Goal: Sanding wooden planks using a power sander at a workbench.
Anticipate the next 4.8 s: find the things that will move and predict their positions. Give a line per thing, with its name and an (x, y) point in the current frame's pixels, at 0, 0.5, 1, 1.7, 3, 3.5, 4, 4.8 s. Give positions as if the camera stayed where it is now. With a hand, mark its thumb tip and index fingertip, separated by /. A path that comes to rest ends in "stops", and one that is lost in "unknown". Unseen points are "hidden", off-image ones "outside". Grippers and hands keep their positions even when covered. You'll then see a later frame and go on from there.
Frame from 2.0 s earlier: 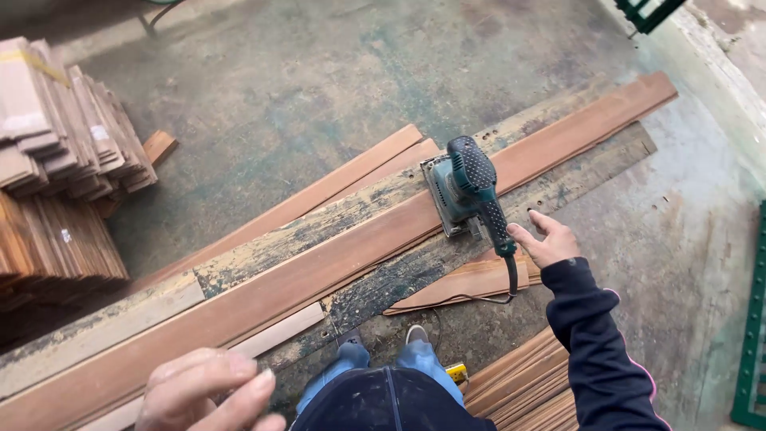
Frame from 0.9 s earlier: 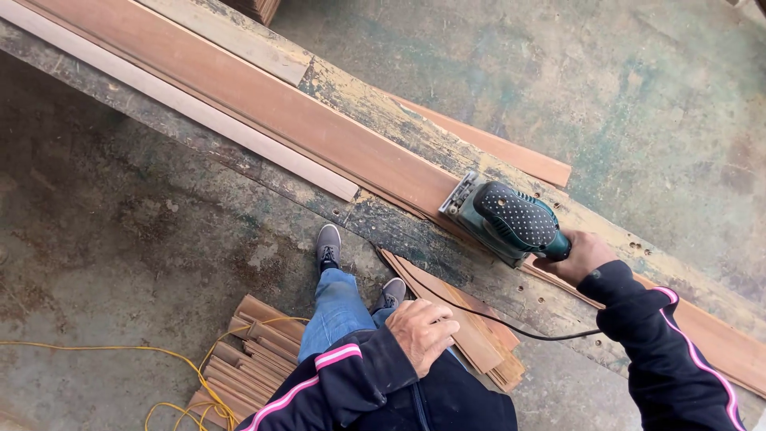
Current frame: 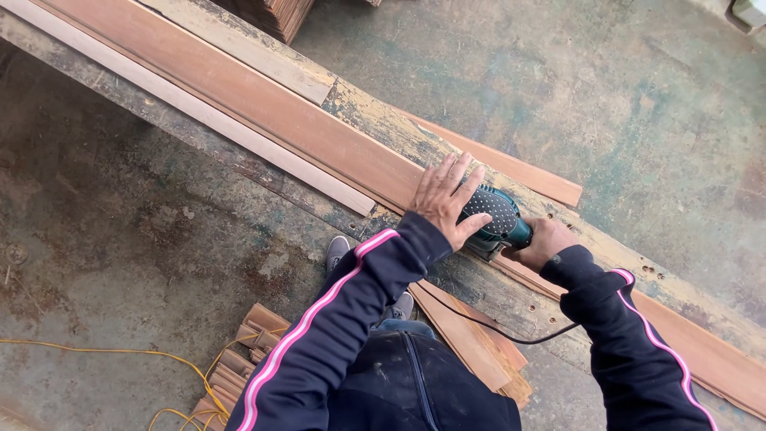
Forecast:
teal power sander: (485, 217) (439, 193) (419, 188) (377, 179) hidden hidden (361, 139) (480, 213)
left hand: (482, 218)/(477, 169) (450, 204)/(440, 155) (430, 195)/(414, 147) (389, 186)/(372, 138) unknown
right hand: (505, 254)/(511, 238) (462, 230)/(469, 212) (445, 221)/(451, 202) (406, 210)/(415, 191) unknown

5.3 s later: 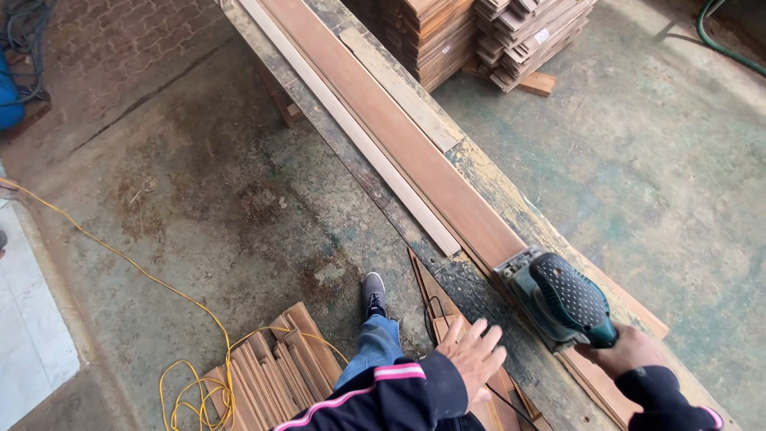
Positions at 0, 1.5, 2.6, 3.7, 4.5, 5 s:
teal power sander: (559, 300) (450, 190) (613, 343) (464, 180) (451, 171) (504, 233)
left hand: (487, 399)/(502, 348) (457, 157)/(447, 164) (643, 318)/(613, 310) (469, 147)/(457, 151) (457, 135)/(455, 141) (515, 198)/(495, 201)
right hand: (579, 351)/(593, 344) (465, 231)/(470, 224) (611, 393)/(628, 380) (481, 215)/(492, 210) (465, 209)/(477, 204) (506, 272)/(522, 262)

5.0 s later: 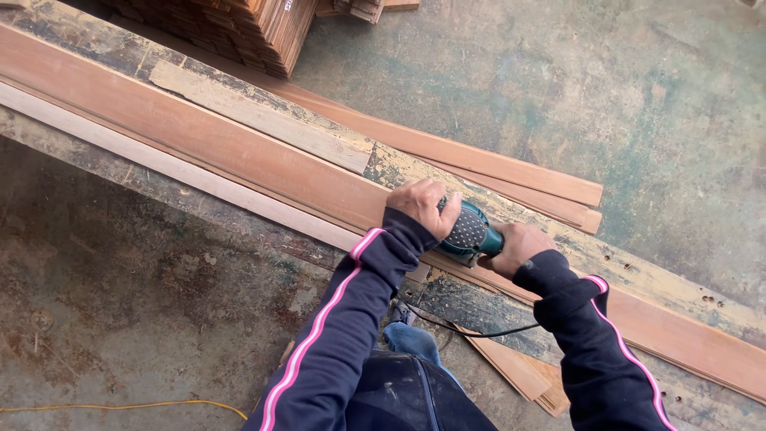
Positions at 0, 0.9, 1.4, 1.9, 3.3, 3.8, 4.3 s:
teal power sander: (461, 229) (577, 279) (549, 270) (507, 260) (328, 190) (274, 181) (384, 211)
left hand: (458, 194)/(439, 202) (587, 254)/(564, 252) (557, 244)/(538, 243) (508, 231)/(488, 235) (310, 158)/(302, 162) (254, 146)/(249, 154) (371, 176)/(358, 184)
right hand: (479, 264)/(486, 242) (582, 312)/(600, 299) (558, 304)/(573, 289) (519, 291)/(524, 262) (355, 222)/(362, 195) (311, 210)/(320, 196) (402, 243)/(415, 225)

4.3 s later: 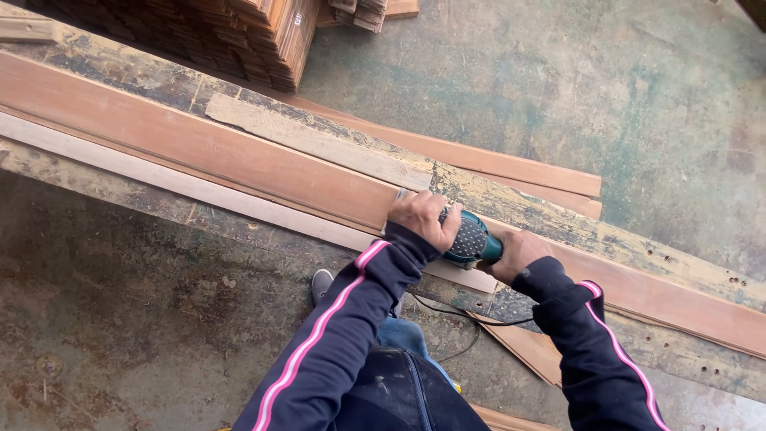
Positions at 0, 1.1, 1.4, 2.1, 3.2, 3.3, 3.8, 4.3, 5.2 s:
teal power sander: (461, 237) (392, 194) (332, 181) (360, 187) (552, 237) (528, 228) (487, 217) (601, 272) (446, 229)
left hand: (456, 206)/(439, 214) (380, 161)/(369, 167) (315, 145)/(310, 152) (346, 149)/(337, 157) (563, 207)/(544, 207) (534, 196)/(515, 199) (485, 183)/(471, 186) (616, 247)/(593, 246) (439, 199)/(421, 206)
right hand: (476, 267)/(483, 247) (419, 225)/(423, 204) (361, 211)/(370, 194) (385, 219)/(395, 202) (561, 271)/(574, 256) (539, 259)/(550, 242) (500, 248)/(509, 231) (604, 305)/(617, 292) (458, 258)/(467, 232)

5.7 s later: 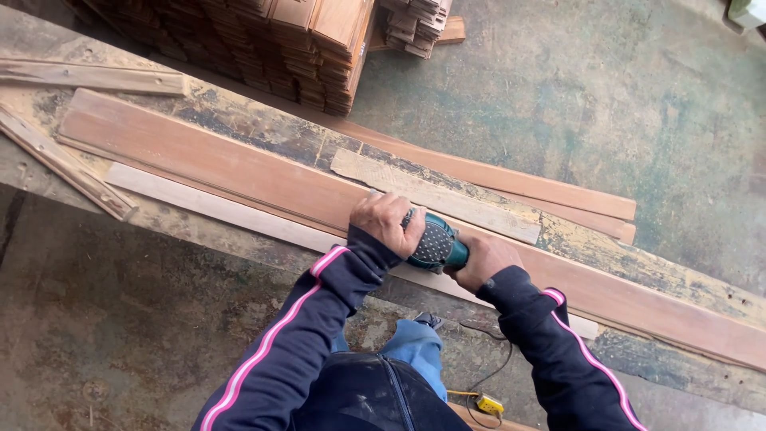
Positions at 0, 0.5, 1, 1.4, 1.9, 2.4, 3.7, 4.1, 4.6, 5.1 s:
teal power sander: (429, 242) (289, 203) (382, 227) (522, 273) (587, 295) (461, 254) (550, 248) (432, 214) (269, 165) (378, 213)
left hand: (421, 213)/(407, 217) (266, 163)/(259, 180) (371, 191)/(364, 201) (528, 246)/(508, 250) (602, 277)/(579, 277) (458, 228)/(439, 234) (554, 221)/(533, 222) (421, 172)/(411, 183) (253, 105)/(245, 129) (367, 162)/(355, 173)
right hand: (445, 271)/(456, 252) (334, 231)/(336, 220) (418, 259)/(417, 242) (531, 302)/(538, 286) (599, 326)/(610, 312) (478, 282)/(486, 259) (562, 281)/(568, 260) (450, 244)/(459, 226) (299, 191)/(310, 175) (400, 245)/(417, 228)

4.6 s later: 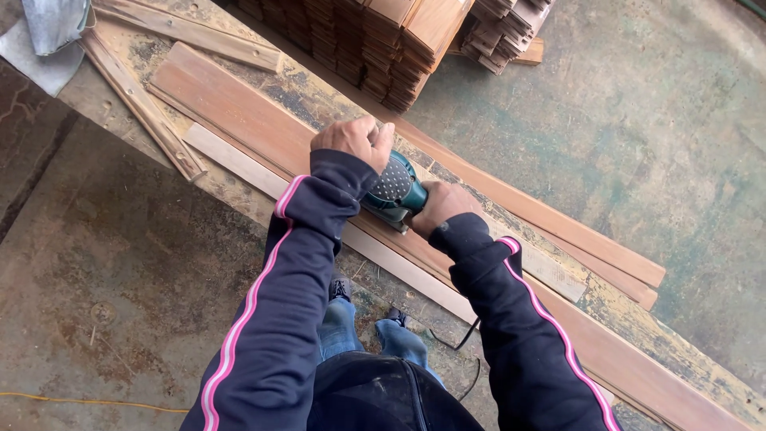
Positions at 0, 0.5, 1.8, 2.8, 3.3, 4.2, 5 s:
teal power sander: (385, 186) (476, 258) (340, 199) (672, 380) (594, 335) (415, 221) (658, 332)
left hand: (392, 125)/(372, 144) (489, 211)/(468, 215) (326, 133)/(309, 146) (718, 371)/(689, 363) (624, 308)/(594, 303) unknown
right hand: (408, 218)/(418, 202) (486, 292)/(504, 278) (368, 231)/(379, 208) (689, 408)/(708, 398) (607, 359)/(622, 337) (441, 255)/(441, 229) (665, 365)/(679, 352)

